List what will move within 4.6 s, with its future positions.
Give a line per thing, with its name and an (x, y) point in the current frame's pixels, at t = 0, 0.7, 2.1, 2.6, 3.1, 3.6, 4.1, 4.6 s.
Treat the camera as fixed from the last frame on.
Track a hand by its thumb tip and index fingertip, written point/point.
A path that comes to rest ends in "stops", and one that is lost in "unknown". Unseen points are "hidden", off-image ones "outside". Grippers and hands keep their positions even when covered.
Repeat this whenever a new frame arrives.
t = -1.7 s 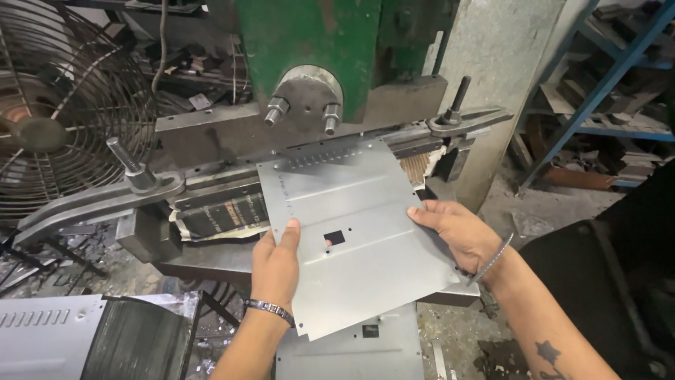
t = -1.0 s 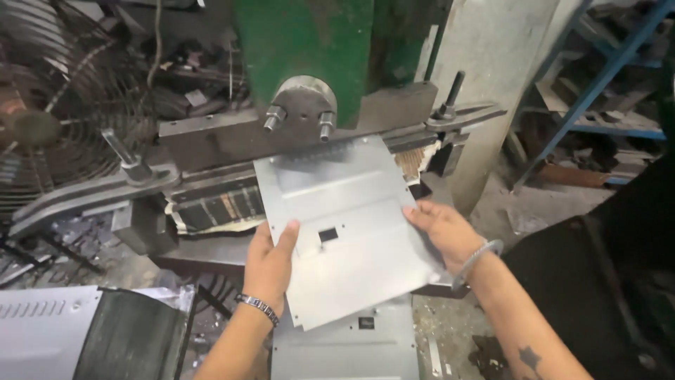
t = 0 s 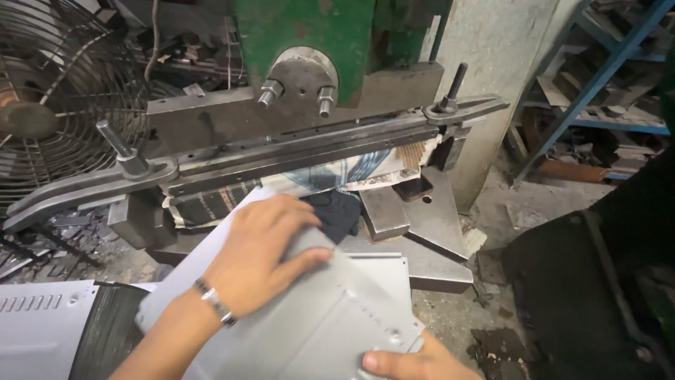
grey vented sheet metal panel: (290, 311) (348, 242) (343, 224) (346, 220) (347, 220) (345, 223) (332, 275) (338, 345)
left hand: (323, 265)/(305, 232) (277, 202)/(286, 204) (279, 176)/(288, 184) (280, 174)/(289, 183) (279, 172)/(291, 182) (276, 172)/(283, 176) (268, 246)/(256, 226) (281, 315)/(270, 318)
right hand: (379, 348)/(360, 300) (426, 264)/(409, 256) (468, 206)/(409, 214) (405, 184)/(396, 190) (404, 182)/(397, 189) (403, 187)/(396, 192) (419, 276)/(412, 279) (394, 314)/(399, 307)

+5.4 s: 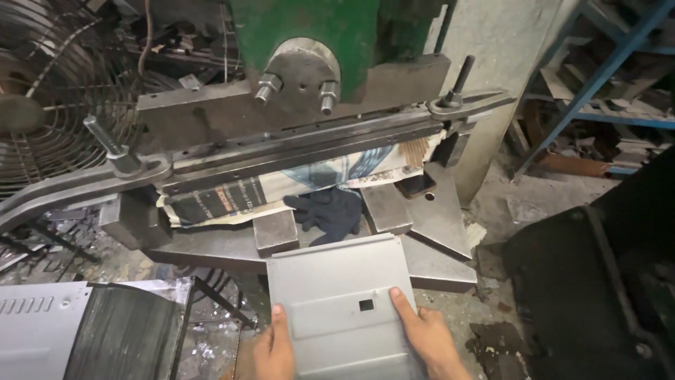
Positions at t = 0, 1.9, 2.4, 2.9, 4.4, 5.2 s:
grey vented sheet metal panel: (344, 325) (356, 349) stops
grey vented sheet metal panel: (29, 336) (252, 316) (351, 222) (353, 222) (282, 322) (356, 226)
left hand: (278, 310)/(289, 322) (206, 370)/(220, 347) (294, 210)/(310, 206) (293, 210)/(310, 206) (361, 284)/(340, 246) (283, 207)/(286, 197)
right hand: (396, 294)/(397, 314) (348, 284)/(339, 274) (407, 178)/(402, 190) (405, 180)/(400, 193) (361, 328)/(337, 314) (425, 211)/(410, 217)

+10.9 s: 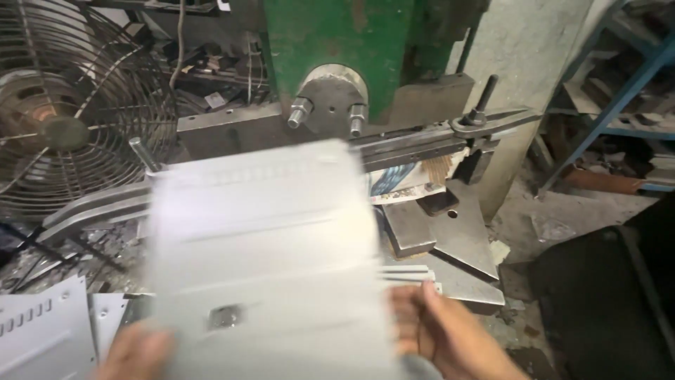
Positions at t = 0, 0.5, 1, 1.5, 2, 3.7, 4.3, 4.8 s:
grey vented sheet metal panel: hidden (383, 235) (379, 235) (378, 238) (368, 240) (280, 303) (386, 234) (380, 237)
right hand: (427, 276)/(386, 289) (437, 204)/(428, 213) (433, 204)/(424, 215) (434, 208)/(426, 213) (454, 230)/(438, 237) (401, 375)/(388, 358) (451, 224)/(436, 237) (445, 217)/(429, 237)

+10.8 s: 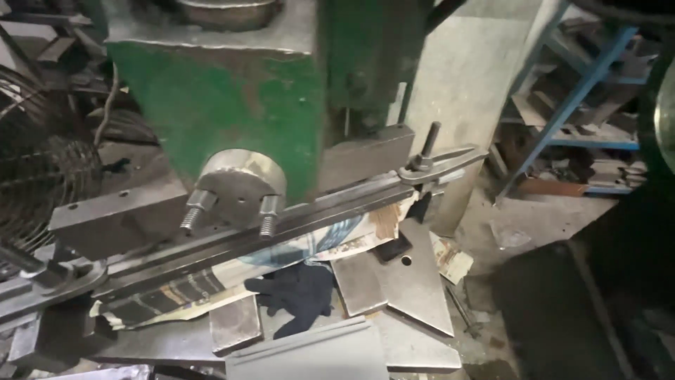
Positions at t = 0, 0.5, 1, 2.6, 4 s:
grey vented sheet metal panel: hidden hidden outside outside (310, 291)

